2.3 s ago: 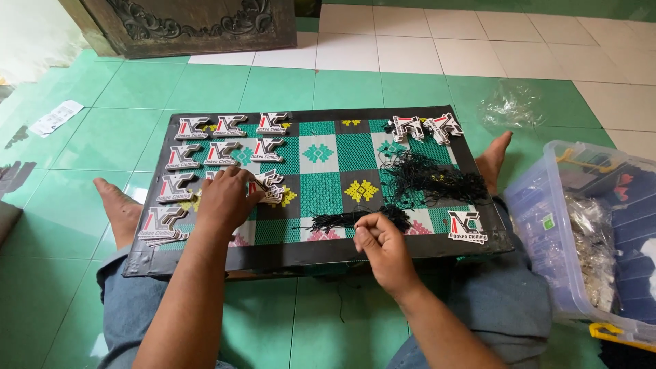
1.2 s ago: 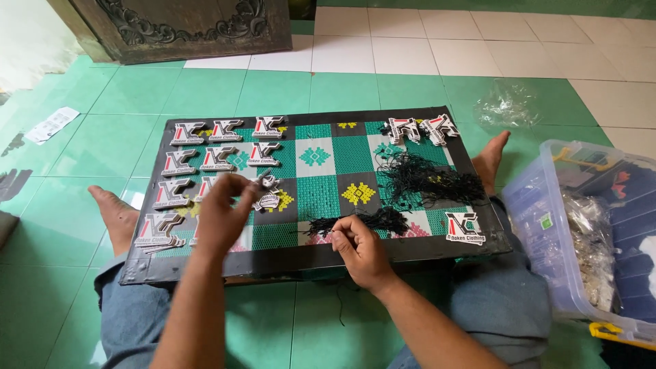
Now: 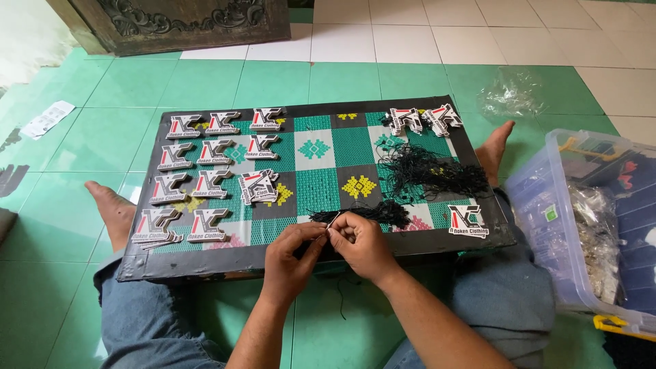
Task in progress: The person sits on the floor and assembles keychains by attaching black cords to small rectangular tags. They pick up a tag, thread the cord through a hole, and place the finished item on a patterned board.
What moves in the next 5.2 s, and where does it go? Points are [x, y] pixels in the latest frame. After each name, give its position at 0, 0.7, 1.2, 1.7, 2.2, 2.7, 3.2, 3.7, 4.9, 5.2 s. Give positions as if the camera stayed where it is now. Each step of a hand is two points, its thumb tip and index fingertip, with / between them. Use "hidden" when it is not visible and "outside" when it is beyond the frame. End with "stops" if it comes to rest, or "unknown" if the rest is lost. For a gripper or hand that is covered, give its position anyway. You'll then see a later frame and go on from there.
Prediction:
white Noken Clothing logo tag: [330, 227] [329, 229] [328, 235] [336, 254] [329, 267] [332, 266] [334, 275] [334, 294] [348, 290] [336, 279]
thin black cord: [329, 230] [326, 230] [318, 237] [312, 246] [316, 253] [328, 259] [331, 260] [327, 268] [351, 262] [332, 269]
left hand: [323, 238]/[326, 232] [320, 237]/[322, 228] [315, 238]/[314, 228] [290, 244]/[287, 233] [300, 252]/[299, 244] [328, 264]/[324, 257] [331, 267]/[326, 259] [331, 273]/[323, 260] [352, 297]/[343, 285] [334, 285]/[322, 277]
right hand: [328, 232]/[328, 236] [327, 231]/[330, 224] [324, 239]/[324, 231] [335, 257]/[329, 254] [337, 259]/[331, 256] [337, 267]/[328, 252] [336, 262]/[332, 259] [334, 269]/[331, 263] [357, 242]/[348, 224] [343, 271]/[338, 265]

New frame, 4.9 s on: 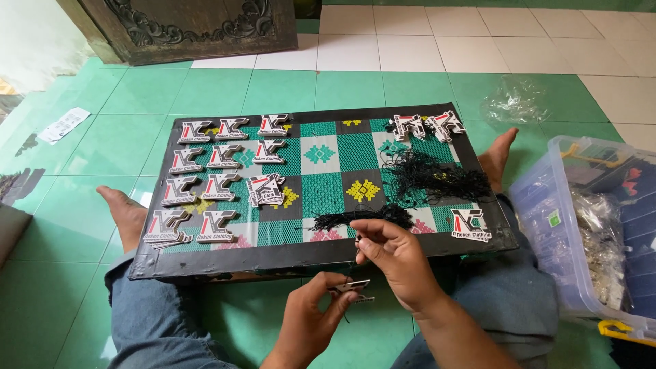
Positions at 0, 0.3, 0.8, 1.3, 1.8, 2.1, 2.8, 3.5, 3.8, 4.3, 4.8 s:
white Noken Clothing logo tag: [352, 289] [341, 277] [327, 262] [334, 262] [340, 259] [345, 257] [349, 255] [347, 257] [350, 254] [351, 260] [353, 244]
thin black cord: [355, 261] [337, 267] hidden hidden hidden hidden hidden hidden hidden hidden hidden
left hand: [355, 296]/[348, 284] [338, 282]/[327, 274] [325, 257]/[321, 255] [340, 264]/[333, 259] [335, 264]/[334, 252] [332, 263]/[333, 258] [340, 267]/[349, 263] [341, 267]/[349, 271] [339, 268]/[349, 272] [329, 263]/[341, 263] [341, 265]/[348, 275]
right hand: [361, 241]/[352, 224] [347, 270]/[343, 264] [330, 278]/[321, 271] [343, 253]/[341, 251] [348, 261]/[347, 259] [357, 258]/[356, 255] [356, 246]/[355, 236] [347, 255]/[351, 237] [353, 247]/[357, 235] [355, 252]/[349, 224] [358, 239]/[354, 222]

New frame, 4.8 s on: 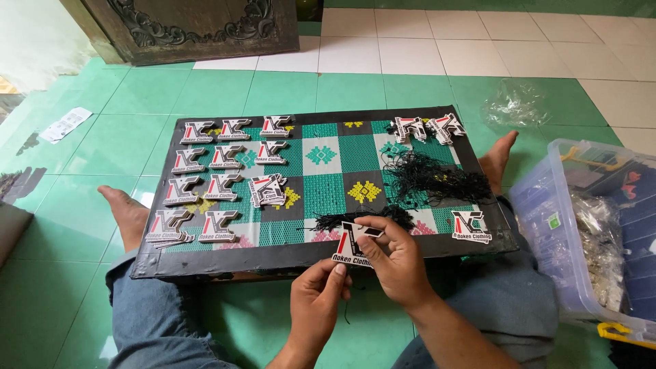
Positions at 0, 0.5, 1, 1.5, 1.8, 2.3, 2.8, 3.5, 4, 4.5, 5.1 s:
white Noken Clothing logo tag: [356, 245] [344, 176] [335, 146] [335, 139] stops
white Noken Clothing logo tag: [266, 191] [266, 191] [266, 191] [266, 191] [266, 191] [266, 191] [266, 191] [273, 191] [271, 189] [270, 186] [310, 227]
thin black cord: [346, 311] [346, 311] [346, 311] [346, 311] [346, 311] [346, 311] [343, 309] [336, 289] [336, 242] [314, 243] [312, 232]
left hand: [343, 267]/[350, 276] [327, 218]/[331, 208] [310, 220]/[312, 215] [309, 221]/[312, 218] [311, 222]/[313, 218] [301, 221]/[305, 215] [299, 222]/[304, 216] [275, 201]/[271, 179] [270, 202]/[263, 182] [273, 200]/[268, 189] [304, 230]/[311, 227]
right hand: [360, 240]/[356, 224] [342, 167]/[336, 159] [332, 139]/[331, 135] [333, 133]/[332, 124] [306, 149]/[306, 151] [349, 311]/[349, 309] [356, 326]/[348, 313] [335, 281]/[330, 284] [343, 244]/[336, 247] [319, 240]/[315, 248] [316, 231]/[313, 244]

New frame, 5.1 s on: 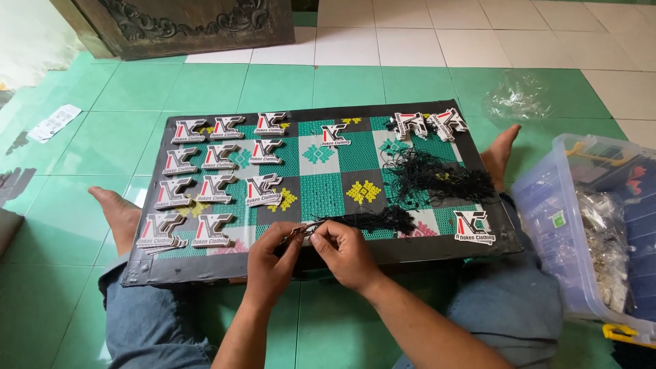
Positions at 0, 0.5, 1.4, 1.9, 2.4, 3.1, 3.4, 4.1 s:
white Noken Clothing logo tag: [306, 230] [307, 233] [304, 237] [308, 238] [311, 243] [305, 255] [308, 248] [302, 257]
thin black cord: [308, 235] [308, 237] [302, 241] [301, 240] [299, 244] [286, 233] [294, 238] [308, 237]
left hand: [300, 233]/[307, 230] [302, 239]/[310, 230] [299, 241]/[308, 234] [299, 238]/[306, 238] [290, 235]/[294, 239] [274, 219]/[274, 208] [291, 247]/[287, 232] [296, 250]/[299, 249]
right hand: [312, 234]/[309, 247] [310, 235]/[312, 249] [304, 237]/[317, 249] [306, 241]/[312, 218] [301, 245]/[301, 240] [301, 253]/[299, 253] [306, 248]/[304, 250] [317, 240]/[314, 235]

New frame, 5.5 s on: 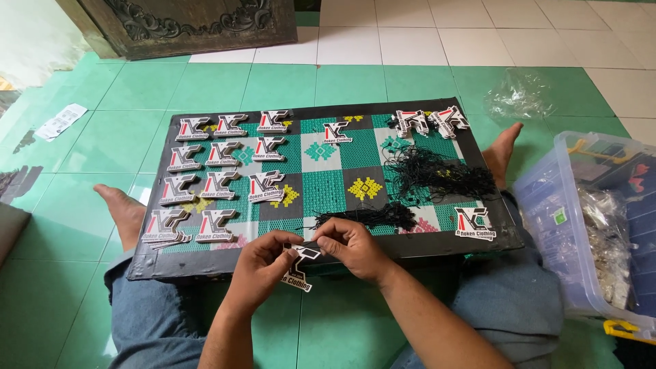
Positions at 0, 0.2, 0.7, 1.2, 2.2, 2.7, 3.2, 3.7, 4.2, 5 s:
white Noken Clothing logo tag: [298, 268] [297, 267] [305, 249] [315, 235] [337, 134] [328, 134] stops
thin black cord: [309, 242] [307, 242] [300, 236] [305, 225] hidden hidden hidden hidden hidden hidden
left hand: [295, 250]/[304, 243] [292, 249]/[300, 242] [296, 244]/[294, 229] [301, 230]/[296, 219] [307, 224]/[305, 211] [308, 226]/[307, 213] [303, 223]/[305, 213] [306, 224]/[307, 214] [335, 228]/[336, 211] [263, 198]/[251, 174]
right hand: [318, 241]/[314, 241] [318, 242]/[314, 242] [314, 247]/[312, 249] [316, 249]/[313, 247] [345, 139]/[348, 138] [337, 139]/[351, 133] [338, 185]/[335, 188] [358, 199]/[362, 202] [334, 222]/[338, 224] [335, 226]/[329, 228]

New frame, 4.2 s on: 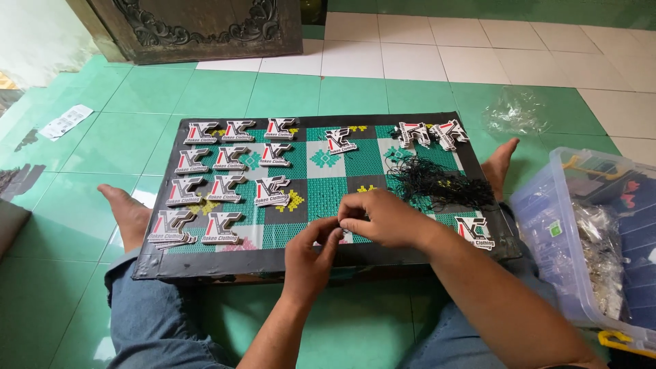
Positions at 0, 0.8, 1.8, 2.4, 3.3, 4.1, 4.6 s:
white Noken Clothing logo tag: [272, 192] [269, 190] [270, 189] [322, 236] [328, 243] [336, 247] [335, 246]
thin black cord: [339, 228] [330, 232] [327, 234] [328, 222] [331, 218] [334, 222] [334, 228]
left hand: [341, 231]/[342, 215] [269, 201]/[258, 177] [267, 203]/[261, 175] [315, 257]/[317, 210] [316, 266]/[323, 215] [328, 270]/[328, 208] [327, 272]/[323, 208]
right hand: [341, 224]/[344, 227] [341, 229]/[335, 231] [337, 231]/[331, 232] [329, 218]/[323, 220] [341, 215]/[333, 216] [352, 215]/[327, 213] [339, 236]/[336, 237]

